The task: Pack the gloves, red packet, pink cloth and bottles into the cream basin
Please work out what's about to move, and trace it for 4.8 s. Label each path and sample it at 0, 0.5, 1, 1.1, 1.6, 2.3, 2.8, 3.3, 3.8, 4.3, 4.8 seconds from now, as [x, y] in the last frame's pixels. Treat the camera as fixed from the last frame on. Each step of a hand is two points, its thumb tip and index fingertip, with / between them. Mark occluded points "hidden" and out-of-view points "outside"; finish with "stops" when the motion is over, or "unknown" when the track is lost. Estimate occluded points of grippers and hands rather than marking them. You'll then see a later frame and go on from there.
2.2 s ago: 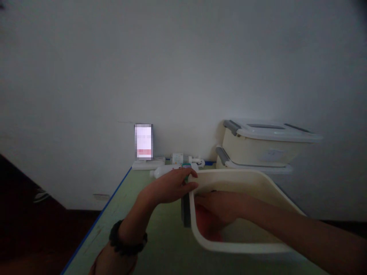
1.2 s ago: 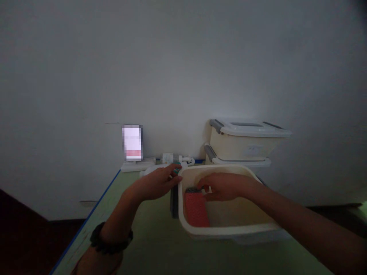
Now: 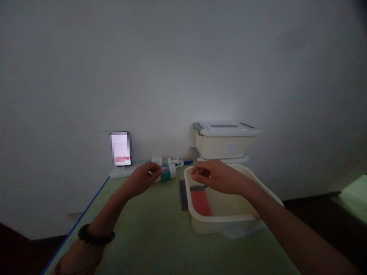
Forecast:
white bottle with teal label: [160, 173] [154, 175] [157, 179] [157, 179] [143, 187] [145, 189] [140, 191] [145, 189] [147, 191] stops
left hand: [163, 172]/[161, 176] [145, 185]/[146, 170] [145, 194]/[144, 175] [143, 194]/[144, 177] [125, 201]/[131, 184] [127, 205]/[137, 183] [123, 204]/[132, 185] [132, 191]/[137, 166] [141, 172]/[148, 170] [143, 159]/[147, 168] [144, 165]/[147, 171]
right hand: [194, 178]/[193, 180] [142, 197]/[144, 193] [154, 216]/[152, 201] [154, 217]/[154, 198] [155, 214]/[157, 190] [157, 213]/[157, 187] [156, 214]/[156, 188] [155, 208]/[161, 185] [148, 215]/[161, 190] [145, 218]/[158, 192] [146, 221]/[156, 194]

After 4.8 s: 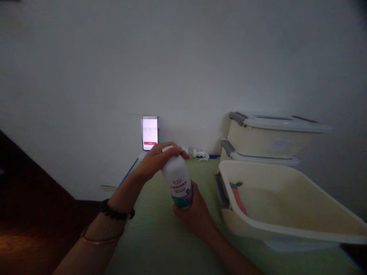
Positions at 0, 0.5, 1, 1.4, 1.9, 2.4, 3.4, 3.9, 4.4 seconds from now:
white bottle with teal label: [178, 179] [178, 179] [178, 178] [178, 179] [178, 179] [180, 181] [177, 195] stops
left hand: [181, 149]/[183, 157] [184, 150]/[183, 157] [184, 150]/[183, 158] [184, 151]/[183, 158] [183, 152]/[182, 158] [185, 157]/[186, 157] [185, 166]/[187, 161] stops
right hand: [175, 206]/[184, 182] [174, 206]/[185, 182] [174, 207]/[185, 182] [174, 206]/[185, 182] [172, 206]/[185, 182] [173, 208]/[184, 184] [170, 215]/[174, 194] stops

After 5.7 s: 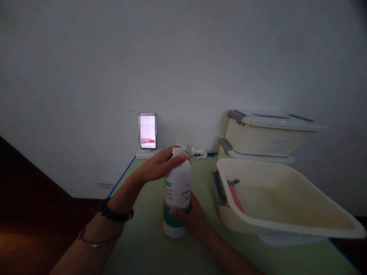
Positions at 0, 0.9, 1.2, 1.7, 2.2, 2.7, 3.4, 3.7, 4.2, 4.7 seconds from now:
cream plastic basin: [279, 199] [279, 199] [279, 199] [279, 199] [236, 201] [227, 206] [191, 196] [196, 203] [199, 204] [206, 212]
white bottle with teal label: [177, 194] [180, 159] [229, 145] [267, 158] [252, 170] [230, 176] [214, 163] [200, 169] [195, 183] [204, 204]
right hand: [168, 213]/[172, 190] [181, 212]/[190, 165] [229, 177]/[233, 142] [274, 180]/[274, 154] [247, 187]/[248, 166] [225, 193]/[225, 169] [206, 182]/[211, 158] [201, 194]/[199, 166] [203, 203]/[192, 177] [204, 217]/[200, 193]

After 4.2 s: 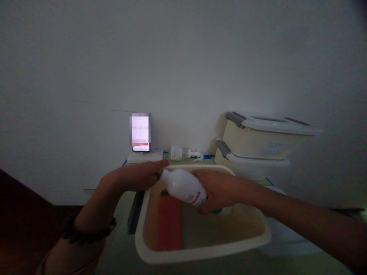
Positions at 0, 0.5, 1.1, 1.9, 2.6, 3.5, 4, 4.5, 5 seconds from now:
cream plastic basin: [198, 216] [206, 224] [204, 223] [207, 222] [211, 223] [207, 215] [198, 213] stops
white bottle with teal label: [192, 190] [203, 213] [199, 214] stops
left hand: [162, 177]/[169, 177] [169, 173]/[170, 176] [170, 174]/[169, 177] [173, 172]/[166, 179] [173, 166]/[169, 175] [176, 171]/[172, 177] [167, 174]/[164, 180] stops
right hand: [202, 214]/[189, 183] [204, 230]/[198, 201] [202, 239]/[200, 211] unknown

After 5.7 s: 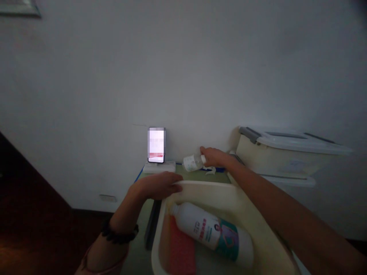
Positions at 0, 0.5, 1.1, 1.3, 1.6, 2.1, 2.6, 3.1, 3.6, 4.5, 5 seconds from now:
cream plastic basin: [219, 234] [228, 245] stops
clear pump bottle: [196, 162] [217, 160] [211, 164] [204, 161] [204, 163] [206, 164] [207, 172] [211, 176] [210, 177] [210, 179] [207, 179]
left hand: [182, 189]/[180, 192] [196, 176]/[186, 141] [202, 186]/[190, 147] [194, 183]/[183, 145] [196, 186]/[188, 149] [198, 183]/[190, 149] [199, 186]/[193, 152] [200, 193]/[196, 156] [202, 193]/[197, 161] [200, 201]/[198, 162] [194, 200]/[194, 159]
right hand: [202, 158]/[201, 153] [229, 172]/[231, 157] [238, 173]/[238, 153] [240, 165]/[232, 159] [237, 165]/[233, 163] [235, 169]/[232, 166] [228, 188]/[229, 168] [231, 193]/[226, 173] [230, 194]/[225, 175] [236, 179]/[217, 179] [238, 176]/[218, 188]

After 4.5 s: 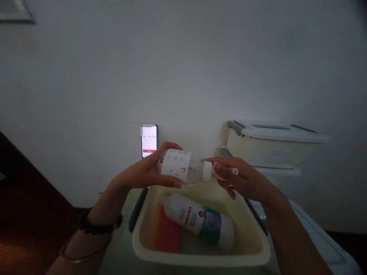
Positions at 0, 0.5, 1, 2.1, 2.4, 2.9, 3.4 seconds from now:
clear pump bottle: [191, 168] [188, 168] [179, 159] [192, 215] [183, 233] stops
left hand: [179, 187]/[181, 153] [174, 186]/[177, 151] [169, 176]/[168, 144] [165, 238]/[180, 198] [175, 233]/[178, 219] [174, 236]/[178, 223] [174, 238]/[179, 222]
right hand: [212, 167]/[200, 169] [213, 164]/[201, 177] [215, 168]/[217, 183] [224, 228]/[212, 217] [218, 248]/[207, 231] [206, 259]/[209, 245] [208, 262]/[210, 244]

